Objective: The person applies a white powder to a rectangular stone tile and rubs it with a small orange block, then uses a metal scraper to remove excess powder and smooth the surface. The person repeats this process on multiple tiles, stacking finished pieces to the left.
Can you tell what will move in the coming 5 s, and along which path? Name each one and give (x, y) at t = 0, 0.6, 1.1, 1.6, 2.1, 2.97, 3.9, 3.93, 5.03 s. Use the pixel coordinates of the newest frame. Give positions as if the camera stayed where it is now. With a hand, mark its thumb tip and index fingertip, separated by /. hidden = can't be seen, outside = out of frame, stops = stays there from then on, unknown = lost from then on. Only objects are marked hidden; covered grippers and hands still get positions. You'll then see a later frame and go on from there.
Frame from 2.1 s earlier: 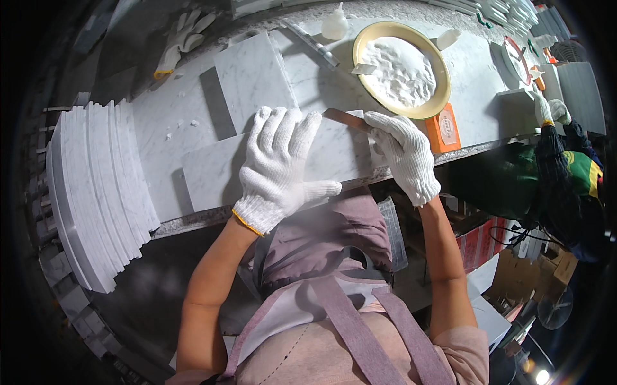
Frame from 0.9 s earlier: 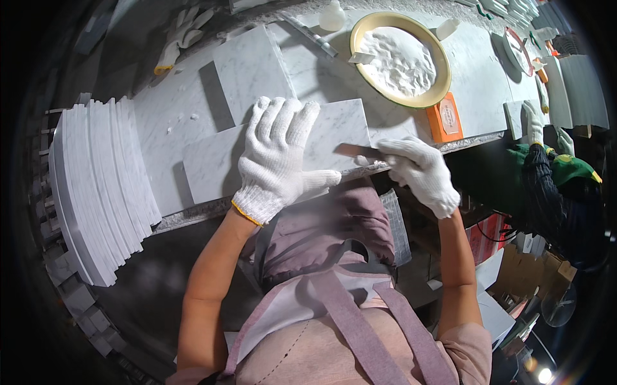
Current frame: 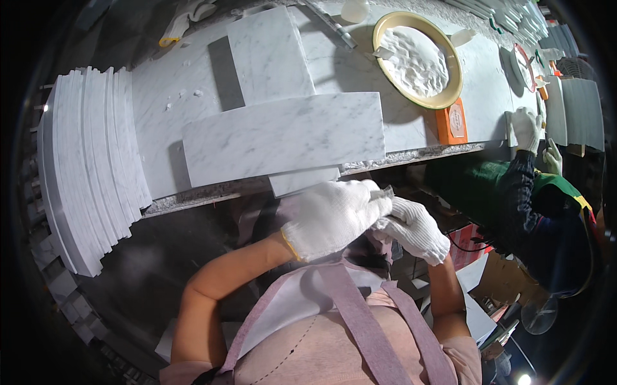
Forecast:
flat metal scraper blade: (382, 194) (421, 141) (391, 123) (390, 124) (386, 134) (388, 123) (429, 159) (428, 158) (360, 92)
left hand: (383, 204)/(378, 198) (376, 199)/(388, 148) (347, 169)/(360, 108) (345, 170)/(360, 110) (350, 170)/(360, 111) (349, 174)/(360, 111) (371, 205)/(389, 164) (377, 217)/(397, 178) (313, 162)/(350, 116)
right hand: (380, 222)/(373, 209) (418, 167)/(418, 150) (394, 150)/(393, 118) (391, 149)/(392, 118) (385, 152)/(383, 125) (388, 150)/(390, 125) (422, 174)/(409, 166) (419, 174)/(406, 166) (372, 126)/(363, 107)

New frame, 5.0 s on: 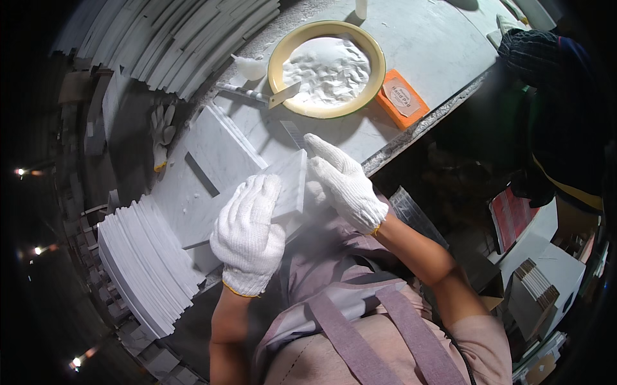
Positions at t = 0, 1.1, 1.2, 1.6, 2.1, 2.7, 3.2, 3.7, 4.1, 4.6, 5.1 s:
rectangular white marble tile: (255, 202) (251, 200) (251, 200) (252, 201) (250, 203) (251, 200) (238, 189) (251, 167) stops
flat metal scraper blade: (294, 137) (303, 134) (303, 135) (303, 136) (297, 141) (303, 134) (373, 160) (381, 163) (317, 152) (322, 197) (355, 197)
left hand: (268, 222)/(271, 178) (271, 208)/(277, 165) (273, 207)/(277, 164) (267, 208)/(277, 166) (269, 206)/(277, 165) (268, 204)/(277, 162) (261, 181)/(257, 158) (284, 146)/(271, 144) (293, 134)/(285, 138) stops
right hand: (314, 162)/(311, 143) (316, 158)/(312, 144) (315, 159)/(311, 144) (315, 159)/(308, 147) (315, 168)/(308, 152) (314, 156)/(310, 145) (381, 181)/(373, 161) (383, 174)/(378, 170) (344, 158)/(326, 144) (358, 194)/(329, 188) (370, 214)/(364, 199)

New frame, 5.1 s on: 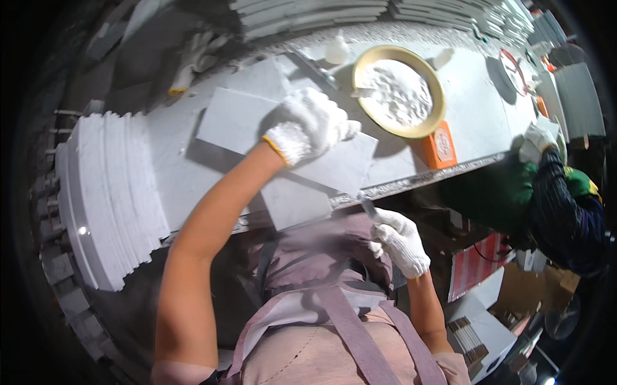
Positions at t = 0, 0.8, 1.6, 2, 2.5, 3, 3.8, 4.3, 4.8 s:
rectangular white marble tile: (286, 138) (283, 146) (267, 163) (266, 183) (287, 184) stops
flat metal scraper blade: (369, 208) (381, 222) (361, 213) (368, 223) (396, 204) (394, 190) hidden hidden (375, 197)
left hand: (356, 129)/(335, 129) (345, 146)/(333, 133) (330, 180)/(322, 156) (311, 222)/(302, 186) (326, 211)/(323, 191) (345, 224)/(345, 200) (278, 241)/(283, 211) (297, 272)/(310, 247) (256, 232)/(249, 172)
right hand: (380, 227)/(374, 212) (385, 232)/(373, 228) (365, 226)/(348, 223) (372, 231)/(355, 226) (395, 212)/(377, 193) (394, 202)/(380, 185) (381, 220)/(372, 196) (392, 235)/(387, 233) (372, 213)/(364, 205)

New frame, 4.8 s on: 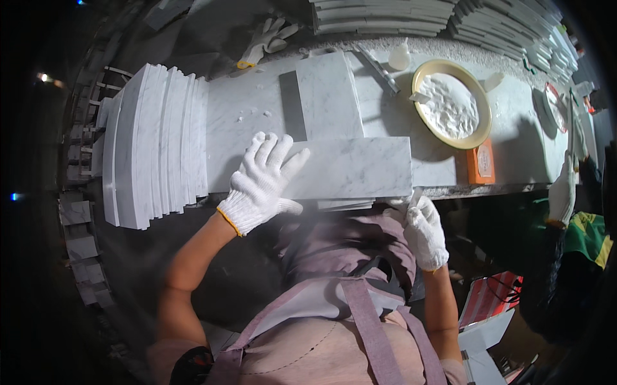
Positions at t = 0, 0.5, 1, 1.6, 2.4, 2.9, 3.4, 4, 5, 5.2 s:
rectangular white marble tile: (333, 168) (337, 169) (239, 148) (107, 156) (108, 155) (112, 163) (109, 153) stops
flat metal scraper blade: (415, 197) (413, 183) (442, 161) (439, 168) (439, 167) (445, 168) (440, 165) (421, 199) (435, 189) (450, 183)
left hand: (295, 209)/(304, 149) (307, 208)/(314, 148) (233, 232)/(194, 154) (114, 174)/(95, 166) (129, 125)/(132, 105) (123, 130)/(130, 111) (136, 131)/(136, 117) (339, 252)/(340, 235) (374, 204)/(385, 169) (386, 216)/(393, 197)
right hand: (410, 211)/(403, 203) (410, 199)/(406, 199) (434, 191)/(407, 154) (436, 187)/(429, 180) (433, 184)/(426, 175) (442, 187)/(433, 177) (437, 186)/(429, 175) (421, 215)/(415, 214) (428, 203)/(423, 200) (444, 198)/(439, 193)

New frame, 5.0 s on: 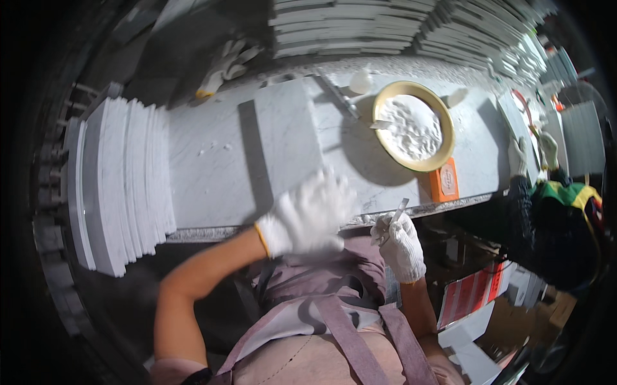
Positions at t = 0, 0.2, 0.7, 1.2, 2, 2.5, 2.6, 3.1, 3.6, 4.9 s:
flat metal scraper blade: (399, 212) (414, 205) (438, 185) (411, 150) (407, 150) (308, 103) (304, 99) (305, 94) (313, 113) (292, 103)
small translucent squeeze bottle: (361, 82) (361, 82) (361, 82) (348, 80) (219, 168) (237, 171) (240, 171) (242, 171) (251, 160) (255, 160)
left hand: (339, 232)/(348, 197) (353, 244)/(358, 224) (350, 105)/(342, 74) (357, 86)/(351, 73) (237, 167)/(215, 154) (254, 171)/(234, 160) (256, 172)/(237, 159) (258, 171)/(241, 160) (267, 161)/(252, 150) (270, 161)/(255, 148)
right hand: (393, 227)/(388, 223) (408, 221)/(404, 216) (438, 202)/(437, 191) (425, 165)/(428, 154) (420, 162)/(419, 154) (324, 110)/(326, 104) (318, 106)/(320, 97) (322, 108)/(325, 91) (324, 131)/(320, 123) (305, 117)/(301, 104)

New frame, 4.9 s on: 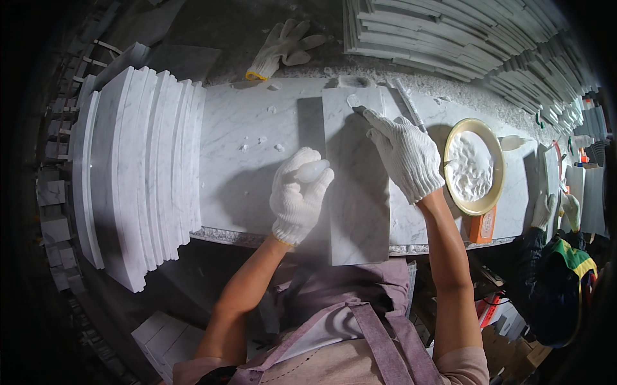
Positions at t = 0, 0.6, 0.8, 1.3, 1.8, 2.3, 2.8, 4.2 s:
flat metal scraper blade: (362, 113) (356, 97) (364, 111) (360, 100) (357, 105) (357, 109) (360, 118) (386, 153)
small translucent squeeze bottle: (311, 170) (309, 170) (310, 171) (310, 169) (311, 169) (310, 169) (310, 168) (296, 117)
left hand: (326, 173)/(314, 157) (326, 172)/(314, 158) (327, 171)/(314, 159) (325, 172)/(308, 154) (327, 172)/(312, 153) (326, 171)/(311, 155) (325, 172)/(312, 154) (308, 127)/(295, 105)
right hand: (375, 134)/(371, 116) (369, 118)/(363, 99) (379, 129)/(371, 110) (371, 120)/(364, 100) (369, 124)/(362, 105) (374, 127)/(369, 108) (372, 142)/(367, 120) (386, 181)/(393, 150)

